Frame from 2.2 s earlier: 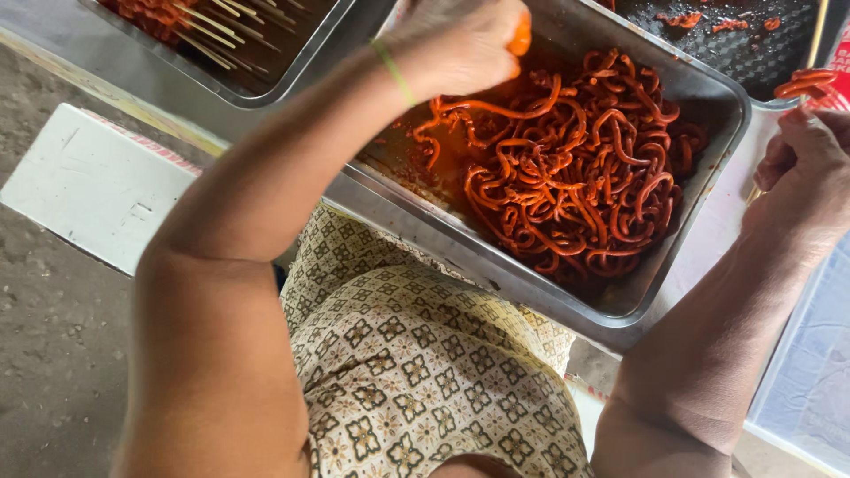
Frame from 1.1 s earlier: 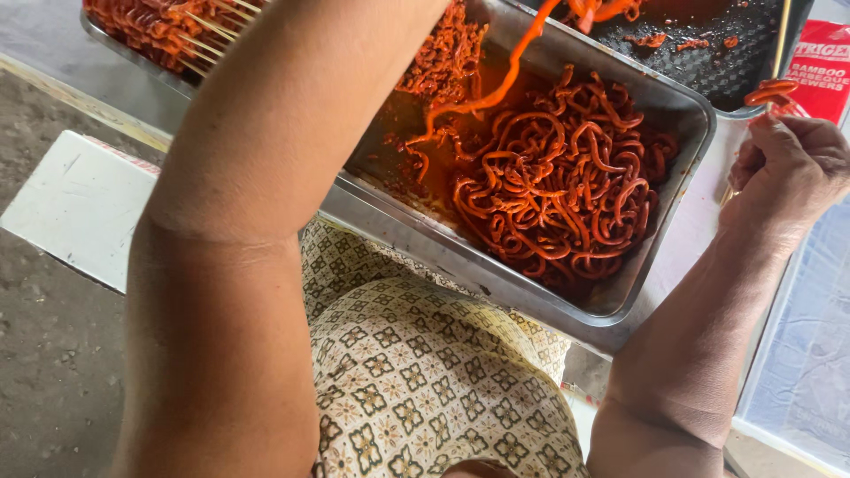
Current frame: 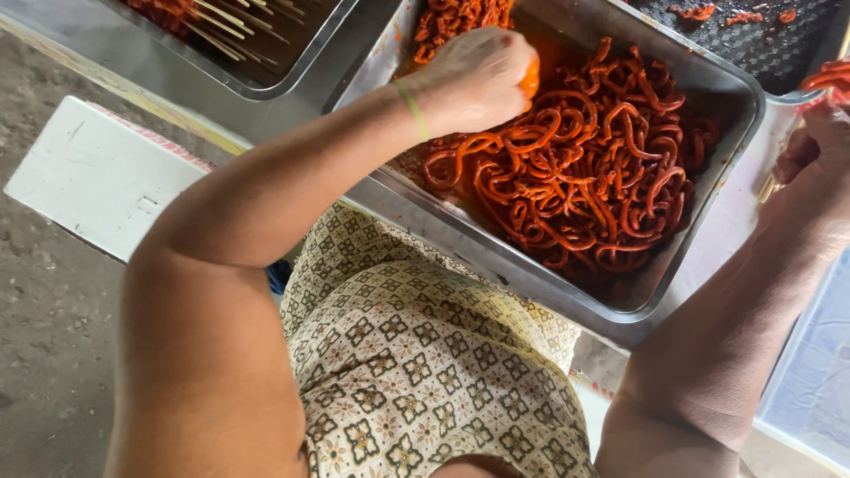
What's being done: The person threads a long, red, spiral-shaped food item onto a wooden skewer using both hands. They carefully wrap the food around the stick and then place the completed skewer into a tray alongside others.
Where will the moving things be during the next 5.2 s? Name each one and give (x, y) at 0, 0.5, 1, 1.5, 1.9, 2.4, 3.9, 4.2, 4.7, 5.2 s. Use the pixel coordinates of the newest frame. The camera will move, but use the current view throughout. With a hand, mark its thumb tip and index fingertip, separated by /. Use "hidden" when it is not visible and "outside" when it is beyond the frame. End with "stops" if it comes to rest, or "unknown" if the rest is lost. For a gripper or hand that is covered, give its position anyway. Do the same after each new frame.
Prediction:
wooden skewer: (834, 77) (828, 75) (806, 80) (783, 81) (727, 82) (754, 81) (679, 87) (672, 94) (670, 94) (665, 96)
long red food strand: (526, 86) (557, 99) (549, 95) (562, 108) (570, 29) (531, 29) (580, 54) (566, 47) (572, 47) (575, 64)
left hand: (512, 95)/(512, 91) (529, 102)/(537, 108) (531, 96)/(537, 98) (548, 118)/(550, 114) outside (526, 32)/(516, 31) outside outside outside (609, 1)/outside
right hand: (816, 115)/(807, 136) (811, 118)/(802, 124) (797, 121)/(797, 128) (781, 118)/(786, 126) (734, 127)/(739, 129) (751, 134)/(761, 137) (704, 139)/(709, 133) (700, 142)/(700, 141) (698, 139)/(699, 136) (688, 138)/(689, 142)

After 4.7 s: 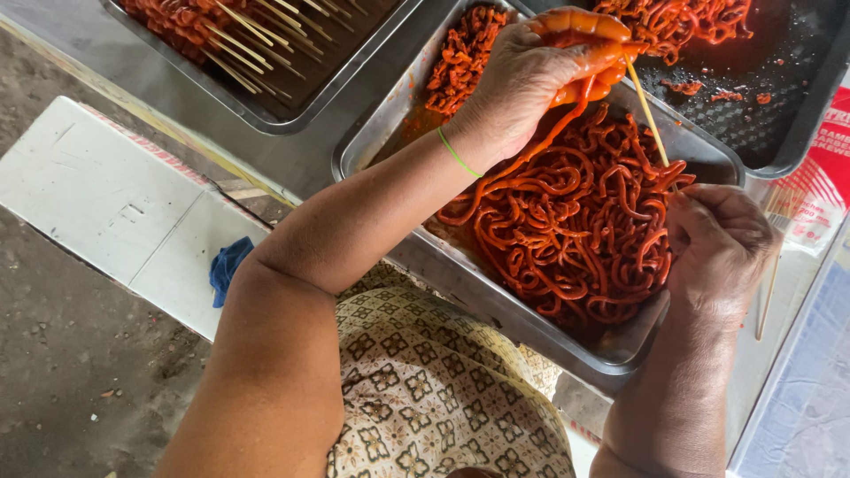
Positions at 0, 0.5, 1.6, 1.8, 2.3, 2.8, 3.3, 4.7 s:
wooden skewer: (663, 153) (659, 154) (672, 154) (669, 152) (688, 153) (679, 156) (664, 155) (681, 155)
long red food strand: (579, 104) (580, 118) (572, 107) (577, 110) (585, 111) (566, 111) (587, 109) (598, 97)
left hand: (604, 47)/(617, 37) (617, 67)/(627, 56) (601, 57)/(615, 48) (607, 68)/(620, 58) (606, 87)/(620, 74) (603, 61)/(613, 57) (618, 77)/(625, 68) (597, 69)/(612, 55)
right hand: (686, 197)/(687, 194) (677, 195)/(678, 198) (698, 199)/(705, 198) (695, 194)/(700, 196) (706, 191)/(715, 199) (708, 205)/(726, 200) (684, 198)/(698, 195) (704, 200)/(716, 201)

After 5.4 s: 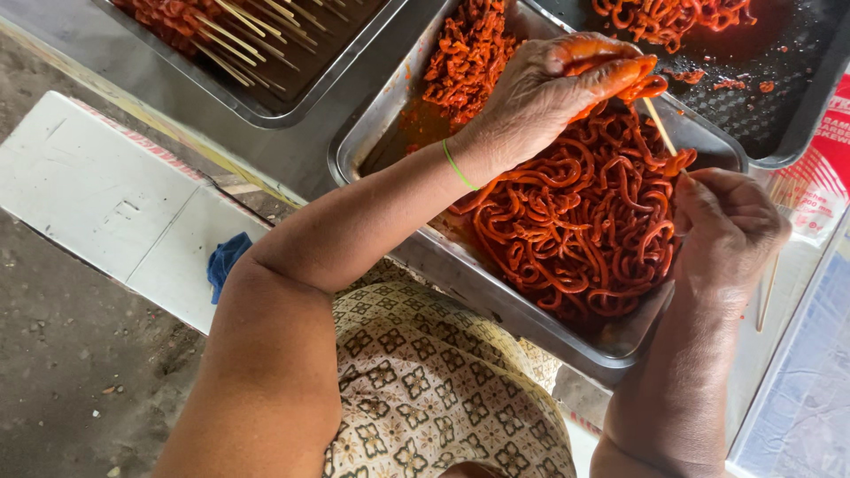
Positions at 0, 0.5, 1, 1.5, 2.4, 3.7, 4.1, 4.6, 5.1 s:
wooden skewer: (669, 146) (690, 142) (678, 146) (676, 146) (676, 150) (668, 137) (693, 137) (675, 145) (673, 145)
long red food strand: (624, 93) (637, 87) (619, 86) (617, 84) (612, 98) (638, 87) (643, 69) (627, 87) (628, 88)
left hand: (625, 71)/(642, 62) (621, 93)/(630, 97) (598, 55)/(611, 47) (597, 52)/(609, 41) (598, 69)/(611, 61) (635, 67)/(648, 58) (607, 70)/(618, 62) (598, 55)/(613, 42) (606, 68)/(623, 51)
right hand: (688, 188)/(690, 185) (706, 184)/(702, 181) (701, 194)/(707, 192) (699, 194)/(702, 189) (712, 195)/(725, 195) (682, 181)/(681, 182) (709, 191)/(711, 188) (707, 213)/(707, 191) (697, 200)/(700, 194)

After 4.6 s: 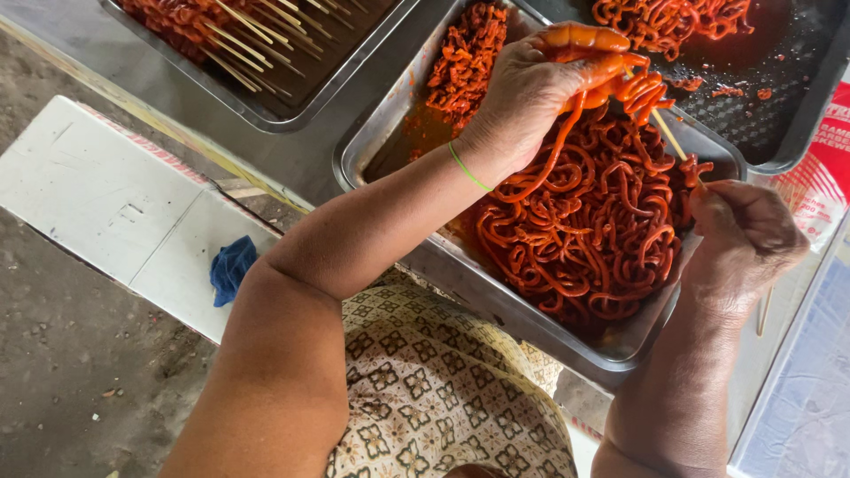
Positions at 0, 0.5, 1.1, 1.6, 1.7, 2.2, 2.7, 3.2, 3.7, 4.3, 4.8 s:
wooden skewer: (677, 149) (675, 148) (668, 146) (704, 139) (698, 147) (682, 151) (678, 152) (673, 149) (684, 150) (683, 152) (669, 143)
long red food strand: (631, 90) (632, 91) (636, 99) (676, 86) (672, 96) (643, 109) (644, 107) (645, 109) (646, 108) (639, 111) (636, 99)
left hand: (603, 59)/(617, 46) (611, 72)/(628, 54) (634, 85)/(651, 73) (629, 95)/(645, 90) (624, 90)/(637, 82) (609, 63)/(625, 51) (622, 81)/(639, 70) (648, 99)/(658, 81) (620, 79)/(623, 77) (601, 60)/(616, 48) (605, 59)/(622, 52)
right hand: (709, 216)/(709, 195) (699, 203)/(702, 197) (693, 198)/(701, 194) (720, 195)/(725, 198) (720, 198)/(728, 199) (713, 200)/(732, 199) (700, 201)/(713, 203) (698, 196)/(695, 197) (724, 198)/(731, 201) (720, 205)/(732, 204) (699, 191)/(708, 195)

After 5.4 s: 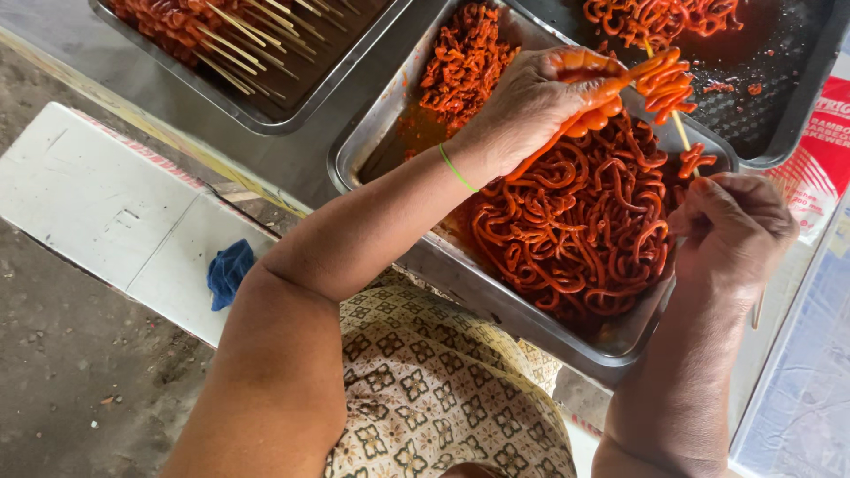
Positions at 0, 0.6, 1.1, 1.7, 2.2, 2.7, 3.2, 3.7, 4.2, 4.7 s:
wooden skewer: (683, 135) (672, 143) (676, 143) (664, 139) (685, 143) (675, 146) (670, 141) (664, 139) (665, 151) (660, 146)
long red food strand: (661, 82) (635, 99) (638, 97) (632, 93) (645, 102) (635, 103) (636, 94) (633, 100) (643, 124) (652, 139)
left hand: (609, 83)/(624, 78) (590, 60)/(605, 48) (595, 65)/(607, 50) (604, 71)/(618, 54) (603, 74)/(612, 62) (598, 63)/(608, 51) (608, 68)/(620, 44) (619, 78)/(636, 63) (637, 111)/(659, 103) (648, 124)/(663, 115)
right hand: (705, 183)/(717, 191) (699, 194)/(716, 200) (703, 195)/(723, 201) (693, 195)/(692, 191) (726, 190)/(737, 190) (711, 191)/(723, 193) (699, 192)/(710, 199) (696, 194)/(705, 198) (692, 191)/(700, 200) (687, 194)/(697, 200)

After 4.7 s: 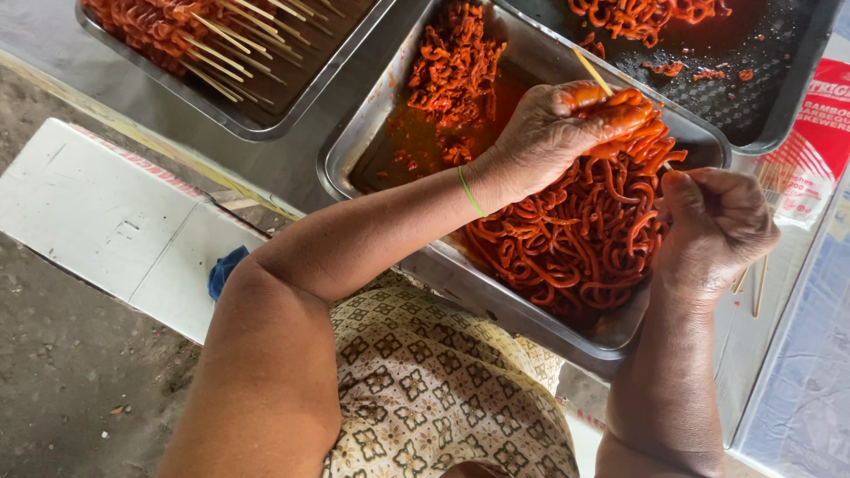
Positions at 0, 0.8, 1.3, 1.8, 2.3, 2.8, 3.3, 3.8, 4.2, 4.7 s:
wooden skewer: (647, 137) (627, 141) (620, 142) (621, 138) (660, 139) (835, 142) (781, 129) (727, 115) (704, 128) (683, 141)
long red food strand: (636, 130) (615, 117) (613, 126) (614, 118) (646, 127) (677, 101) (663, 103) (711, 95) (690, 110) (662, 120)
left hand: (630, 115)/(647, 106) (631, 141)/(636, 131) (636, 165)/(637, 145) (636, 147)/(649, 115) (630, 138)/(638, 138) (561, 127)/(560, 122) (483, 130)/(480, 116) (551, 119)/(575, 51) (643, 105)/(648, 105) (628, 53)/(642, 53)
right hand: (675, 184)/(686, 190) (660, 183)/(663, 193) (656, 187)/(663, 201) (655, 183)/(663, 195) (690, 183)/(688, 191) (811, 192)/(800, 212) outside/(838, 226) (739, 173)/(735, 181) (731, 175)/(729, 180) (718, 181)/(736, 174)

